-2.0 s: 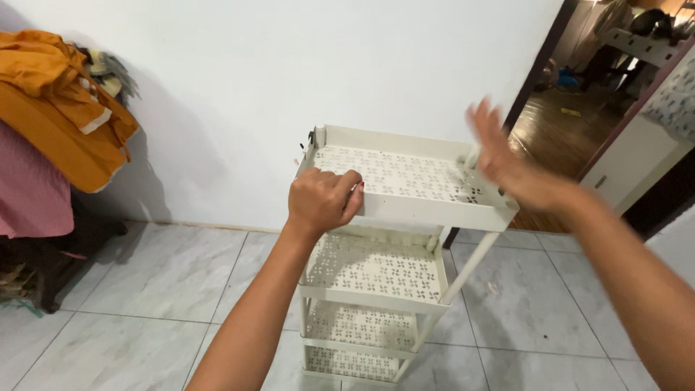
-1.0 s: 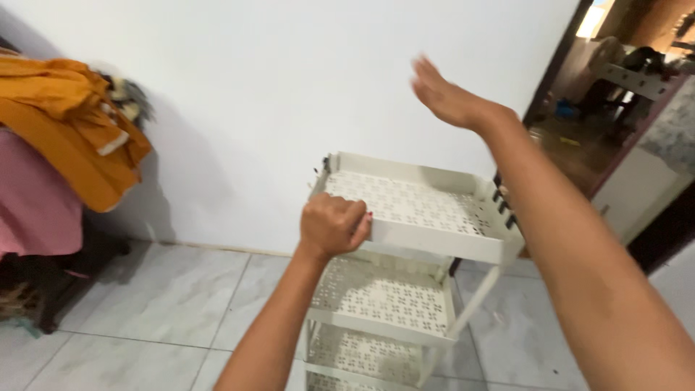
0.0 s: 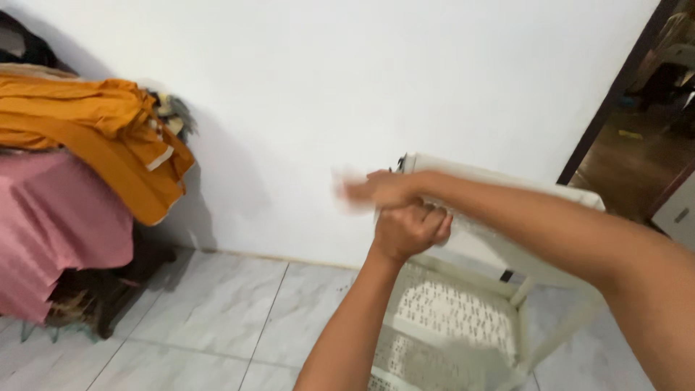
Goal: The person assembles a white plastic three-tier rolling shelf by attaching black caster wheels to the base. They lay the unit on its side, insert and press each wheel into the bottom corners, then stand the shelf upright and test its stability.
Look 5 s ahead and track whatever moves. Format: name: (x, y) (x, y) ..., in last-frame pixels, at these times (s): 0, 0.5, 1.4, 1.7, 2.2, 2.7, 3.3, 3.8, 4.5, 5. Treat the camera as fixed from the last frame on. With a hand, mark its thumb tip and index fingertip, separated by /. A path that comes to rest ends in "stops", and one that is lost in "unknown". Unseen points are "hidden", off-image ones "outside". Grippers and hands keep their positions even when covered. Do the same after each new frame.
white plastic tiered shelf: (472, 288) (466, 258) (441, 256) (399, 222) (398, 231) (421, 274) (474, 361) (463, 382) stops
left hand: (444, 212)/(435, 218) (431, 196)/(419, 208) (398, 168)/(409, 163) (443, 246)/(424, 191) (445, 234)/(419, 251) (379, 291)/(359, 317) (315, 335)/(318, 356) (294, 390)/outside outside/(341, 372) outside/(315, 373)
right hand: (338, 188)/(337, 188) (365, 150)/(341, 136) (489, 222)/(487, 177) (448, 197)/(456, 162) (457, 260)/(453, 249) (467, 309)/(466, 299) (463, 343)/(468, 332) (419, 369)/(434, 360) outside outside/(437, 387)

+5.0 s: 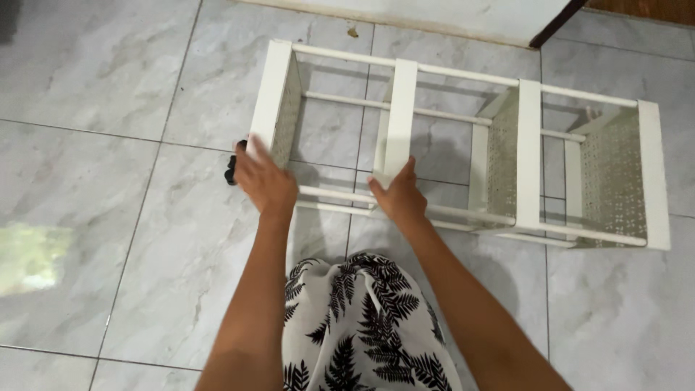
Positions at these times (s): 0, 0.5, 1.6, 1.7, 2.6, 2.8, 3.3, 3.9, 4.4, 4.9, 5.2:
white plastic tiered shelf: (456, 147) (448, 135) (438, 142) (434, 134) (440, 130) (449, 132) (449, 132) (449, 132) (449, 132) (415, 136) (342, 109)
bunch of black caster wheels: (232, 168) (232, 168) (232, 168) (232, 168) (197, 136) (231, 132) (370, 139) (303, 156) (405, 158) (513, 180) (466, 188)
left hand: (280, 171)/(244, 139) (286, 191)/(258, 187) (252, 179)/(228, 172) (258, 174)/(220, 159) (192, 126)/(187, 116) (218, 123)/(219, 104) (342, 124)/(340, 102) (203, 174)/(200, 173) (394, 136)/(393, 116) (403, 187)/(410, 175) (316, 163)/(309, 141)
right hand: (377, 182)/(414, 155) (390, 182)/(417, 154) (275, 216)/(285, 215) (280, 207)/(295, 213) (285, 193)/(300, 202) (303, 144)/(297, 128) (386, 128)/(355, 115) (323, 131)/(300, 126) (433, 142)/(415, 129) (536, 158)/(515, 152) (484, 166)/(463, 160)

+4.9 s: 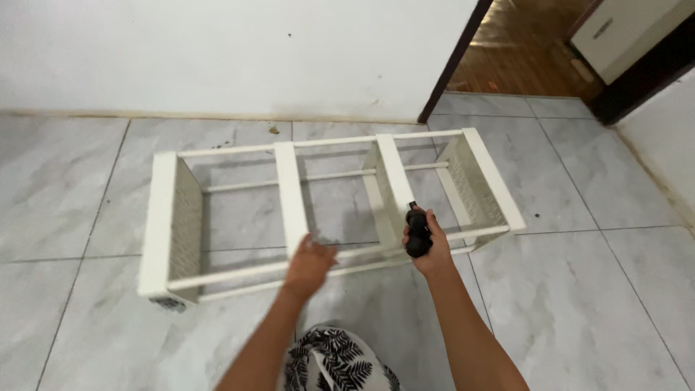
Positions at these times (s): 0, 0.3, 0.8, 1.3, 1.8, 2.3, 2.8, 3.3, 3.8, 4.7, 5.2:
white plastic tiered shelf: (337, 212) (265, 201) (246, 215) (206, 216) (189, 223) (204, 267) (218, 249) (204, 230) (208, 226) (185, 309) (161, 302)
bunch of black caster wheels: (418, 231) (381, 247) (417, 248) (382, 279) (379, 262) (441, 236) (399, 304) (403, 281) (390, 280) (414, 381) (414, 381)
black caster wheel: hidden hidden hidden hidden hidden hidden hidden hidden hidden (385, 337) (345, 341)
left hand: (330, 259)/(334, 247) (242, 255)/(232, 235) (338, 276)/(344, 267) (336, 283)/(324, 272) (355, 287)/(328, 273) (269, 348)/(264, 305) (315, 359)/(301, 313) (337, 367)/(312, 337) (343, 360)/(316, 334) outside/(205, 356) (310, 385)/(274, 340)
right hand: (431, 209)/(415, 208) (392, 225)/(374, 223) (435, 229)/(416, 224) (395, 258)/(380, 262) (394, 238)/(374, 242) (461, 191)/(431, 186) (398, 271)/(393, 278) (389, 292)/(395, 286) (387, 281)/(396, 260) (364, 276)/(345, 294) (327, 306)/(335, 298)

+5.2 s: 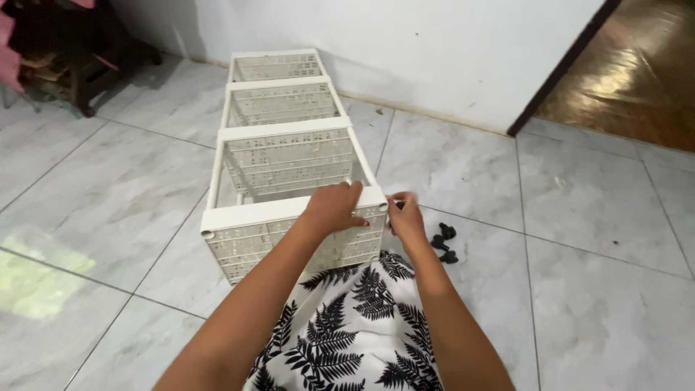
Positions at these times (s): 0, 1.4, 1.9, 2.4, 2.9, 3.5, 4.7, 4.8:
black caster wheel: (397, 206) (389, 223) (384, 223) (394, 220) (396, 220) (382, 225) (397, 225) (384, 215)
right hand: (390, 197)/(396, 200) (379, 229)/(402, 214) (401, 214)/(376, 246) (389, 211)/(391, 239) (389, 215)/(406, 222) (387, 220)/(383, 242) (437, 213)/(471, 199) (415, 187)/(460, 175)

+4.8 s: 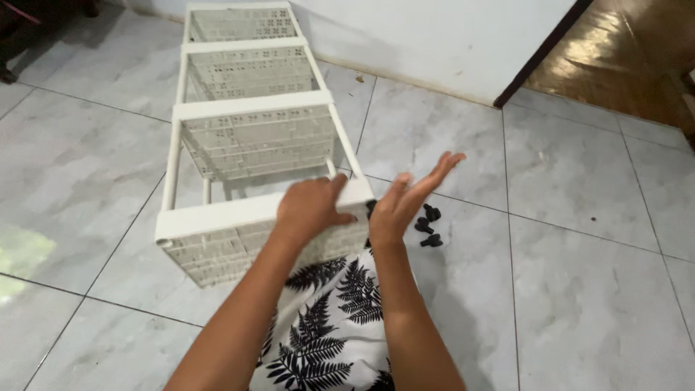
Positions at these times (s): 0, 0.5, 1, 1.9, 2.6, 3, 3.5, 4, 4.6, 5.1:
white plastic tiered shelf: (258, 141) (254, 142) (262, 141) (272, 131) (328, 116) (319, 117) (318, 111) (322, 113) (312, 122) (261, 110)
black caster wheel: (371, 207) (376, 212) (382, 221) (366, 170) (303, 198) (279, 227) (289, 210) (302, 205) (301, 217) hidden
black caster wheel: hidden hidden hidden hidden hidden (423, 239) (425, 230) (457, 178) (440, 176) (387, 201)
left hand: (354, 226)/(338, 189) (358, 227)/(341, 195) (361, 226)/(349, 193) (355, 184)/(328, 145) (314, 198)/(305, 181) (296, 221)/(295, 199) (305, 211)/(304, 180) (316, 215)/(312, 168) (244, 159)/(242, 129) (371, 158)/(372, 163)
right hand: (408, 177)/(458, 160) (407, 188)/(419, 163) (380, 203)/(376, 225) (402, 204)/(378, 191) (438, 178)/(406, 168) (423, 243)/(417, 230) (422, 230)/(426, 219) (448, 191)/(463, 167) (426, 186)/(442, 160) (379, 216)/(398, 193)

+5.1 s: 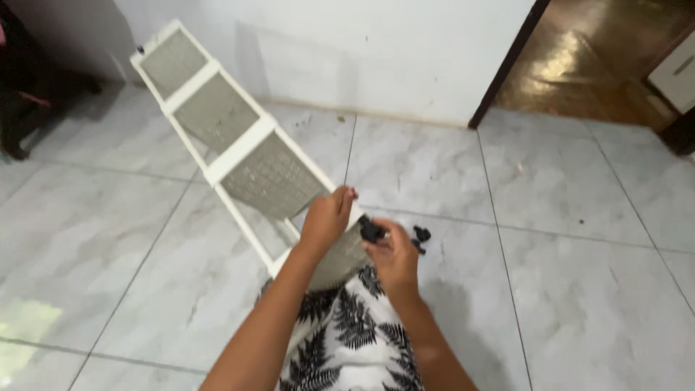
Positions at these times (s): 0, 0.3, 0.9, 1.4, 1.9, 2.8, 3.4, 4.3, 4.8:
black caster wheel: (370, 230) (387, 222) (382, 222) (387, 213) (374, 215) (377, 213) (368, 222) stops
left hand: (351, 194)/(353, 198) (367, 190)/(369, 193) (365, 188)/(367, 191) (362, 189)/(364, 190) (351, 187)/(356, 192) (337, 189)/(322, 163) (335, 189)/(332, 168) (337, 187)/(339, 173) (340, 188)/(342, 174)
right hand: (364, 245)/(379, 222) (377, 225)/(386, 226) (365, 228)/(387, 217) (432, 213)/(422, 203) (405, 189)/(413, 186) (362, 213)/(377, 207) (455, 216)/(446, 206) (362, 229)/(381, 212) (381, 204)/(389, 205)

